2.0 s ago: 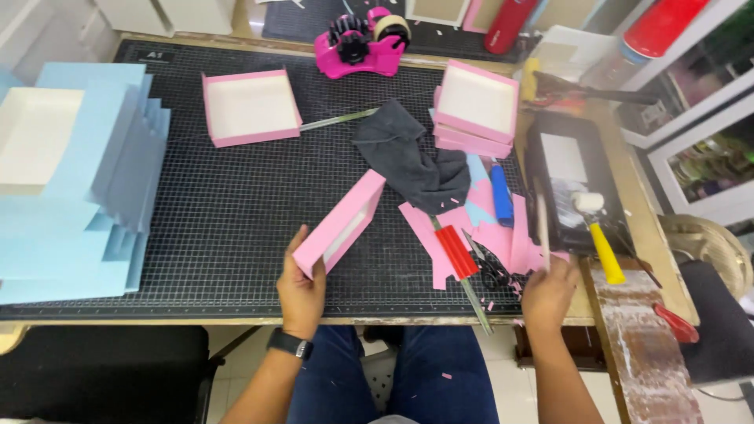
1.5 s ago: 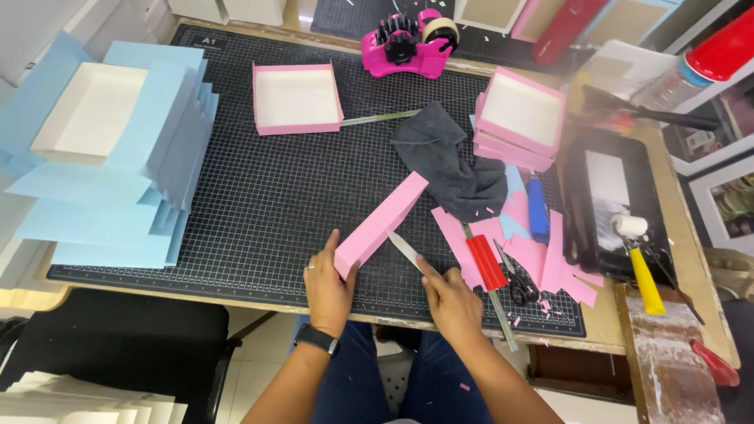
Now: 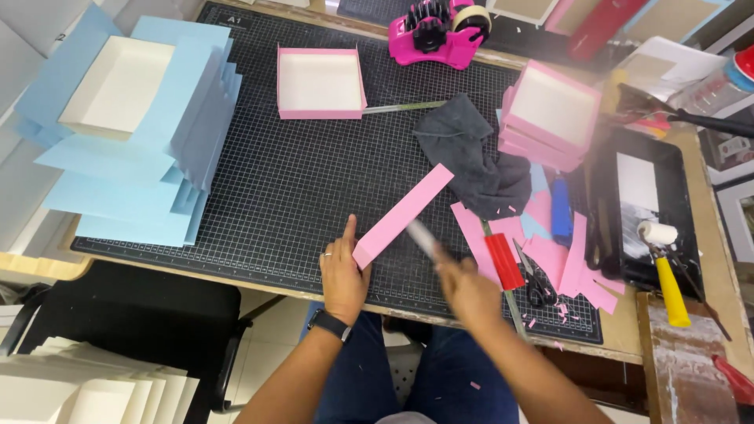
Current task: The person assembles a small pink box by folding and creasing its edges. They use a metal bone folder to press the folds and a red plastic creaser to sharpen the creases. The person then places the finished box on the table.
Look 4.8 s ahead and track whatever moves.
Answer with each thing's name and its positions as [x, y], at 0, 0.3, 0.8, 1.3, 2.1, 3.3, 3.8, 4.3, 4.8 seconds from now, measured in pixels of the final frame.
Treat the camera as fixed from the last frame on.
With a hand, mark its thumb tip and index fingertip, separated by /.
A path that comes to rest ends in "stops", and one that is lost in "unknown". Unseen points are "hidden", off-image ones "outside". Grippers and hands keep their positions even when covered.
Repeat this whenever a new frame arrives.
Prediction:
white bone folder: [429, 244] [433, 242] [434, 236] [396, 284] [417, 260] [439, 234] [409, 265] [404, 282] [406, 278]
left hand: [366, 259]/[351, 219] [365, 261]/[351, 221] [366, 260]/[353, 218] [376, 251]/[349, 218] [378, 246]/[368, 233] [378, 254]/[375, 221] [372, 242]/[367, 203] [371, 240]/[366, 204] [365, 239]/[358, 198]
right hand: [440, 274]/[442, 271] [442, 269]/[438, 249] [439, 255]/[434, 241] [409, 312]/[402, 286] [420, 290]/[423, 288] [443, 258]/[440, 237] [418, 293]/[418, 292] [405, 303]/[406, 300] [406, 298]/[401, 294]

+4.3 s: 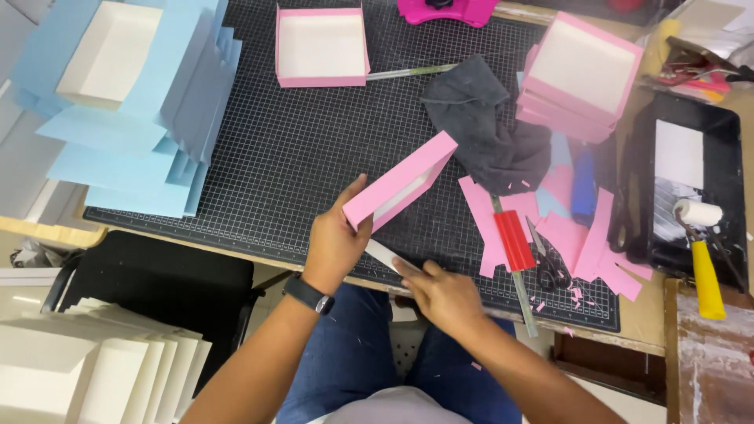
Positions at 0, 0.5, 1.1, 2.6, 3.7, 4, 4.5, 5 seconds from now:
white bone folder: [392, 261] [392, 257] [394, 259] [383, 269] [423, 235] [428, 228] [431, 229] [398, 252]
right hand: [402, 283]/[404, 280] [404, 277]/[400, 273] [409, 282]/[413, 281] [392, 296]/[388, 268] [432, 263]/[430, 244] [435, 257]/[433, 235] [435, 258]/[433, 237] [404, 290]/[404, 281]

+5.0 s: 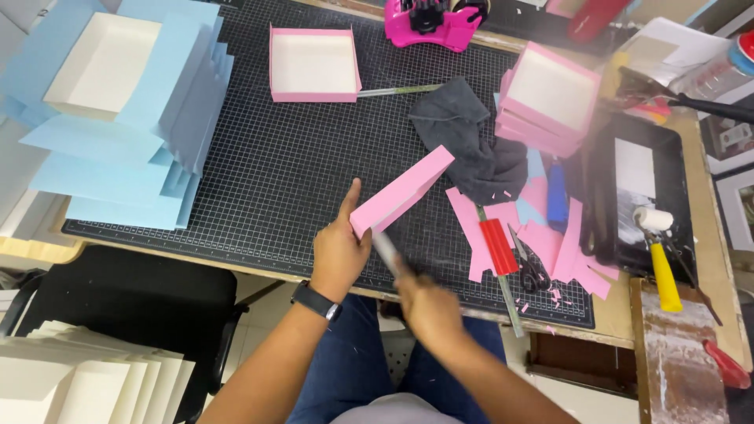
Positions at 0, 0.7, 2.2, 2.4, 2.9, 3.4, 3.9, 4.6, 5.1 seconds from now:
shallow pink box with white interior: [402, 193] [402, 193] [368, 239] [360, 225] [385, 193] stops
white bone folder: [390, 256] [380, 274] [432, 209] [413, 211] [396, 244] [416, 218] [416, 215] [417, 211] [370, 270]
left hand: [364, 232]/[354, 183] [362, 232]/[351, 180] [266, 254]/[336, 213] [369, 247]/[342, 219] [354, 228]/[344, 187] [352, 237]/[339, 196] stops
right hand: [398, 292]/[396, 284] [388, 299]/[383, 271] [414, 249]/[425, 245] [399, 243]/[407, 243] [410, 268]/[404, 240] [426, 239]/[422, 218] [420, 234]/[420, 213] [421, 224]/[414, 208] [383, 291]/[373, 268]

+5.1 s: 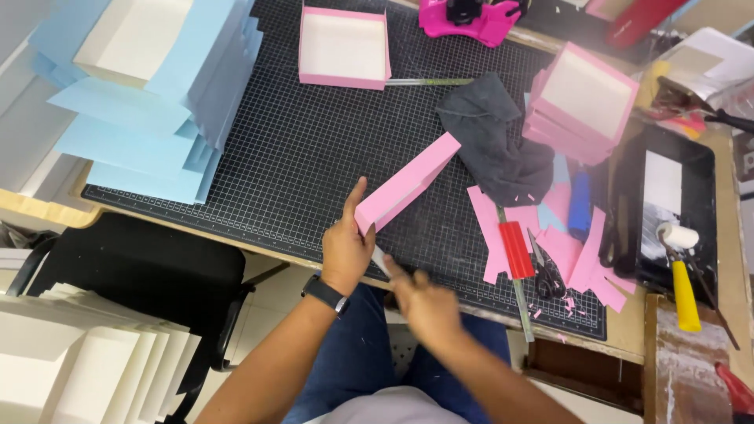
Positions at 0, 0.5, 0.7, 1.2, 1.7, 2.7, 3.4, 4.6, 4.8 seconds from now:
shallow pink box with white interior: [408, 185] [407, 184] [408, 189] [406, 188] [408, 188] [406, 188] [394, 194] [399, 195] [401, 192]
white bone folder: [384, 264] [398, 245] [428, 219] [387, 260] [428, 221] [384, 263] [395, 255] [377, 267] [390, 252]
right hand: [396, 287]/[388, 262] [407, 271]/[406, 264] [429, 240]/[429, 217] [396, 287]/[390, 260] [434, 240]/[436, 220] [393, 285]/[386, 262] [406, 275]/[407, 272] [388, 292]/[381, 273] [402, 282]/[400, 276]

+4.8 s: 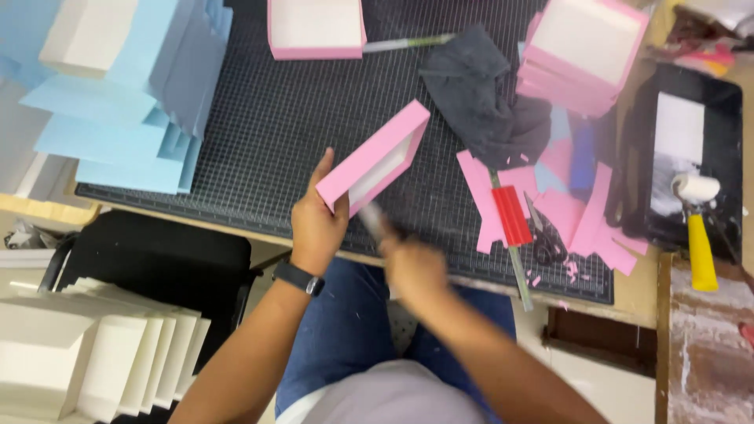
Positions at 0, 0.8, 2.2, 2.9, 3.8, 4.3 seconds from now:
shallow pink box with white interior: [373, 159] [376, 161] [381, 158] [357, 178] [368, 185] [366, 188]
white bone folder: [376, 224] [419, 189] [416, 186] [413, 213] [465, 168] [437, 213]
left hand: [342, 189]/[327, 147] [342, 195]/[327, 151] [343, 199]/[326, 153] [341, 179]/[315, 179] [370, 221]/[376, 213] [418, 220]/[418, 204]
right hand: [388, 253]/[388, 247] [426, 210]/[423, 191] [420, 210]/[420, 189] [427, 246]/[420, 227] [467, 186]/[467, 172] [434, 204]/[435, 192]

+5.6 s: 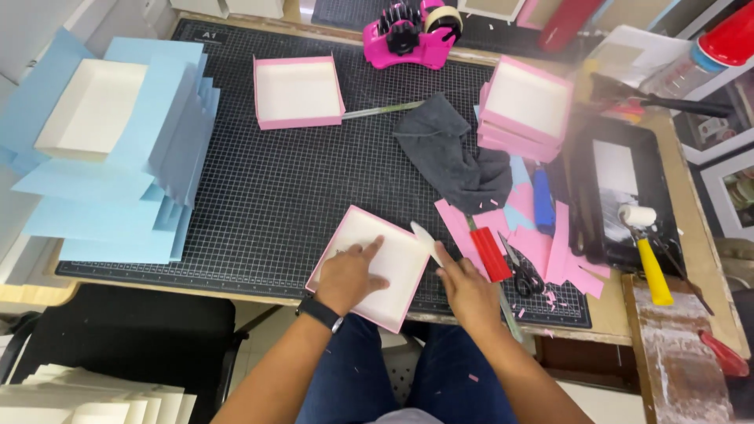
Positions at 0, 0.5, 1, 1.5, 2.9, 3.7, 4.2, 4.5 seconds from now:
shallow pink box with white interior: [370, 266] [368, 265] [368, 266] [371, 263] [345, 277] stops
white bone folder: [429, 245] [448, 241] [443, 284] [409, 213] [426, 231] [376, 215] [372, 215] [383, 212]
left hand: [385, 283]/[380, 241] [419, 294]/[422, 268] [416, 295]/[421, 274] [389, 279]/[385, 242] [379, 289]/[375, 244] stops
right hand: [441, 273]/[436, 247] [458, 261]/[453, 246] [441, 275]/[448, 259] [424, 238]/[417, 215] [439, 248]/[430, 236] [396, 225]/[383, 216] [391, 225]/[376, 215] [390, 247]/[381, 230]

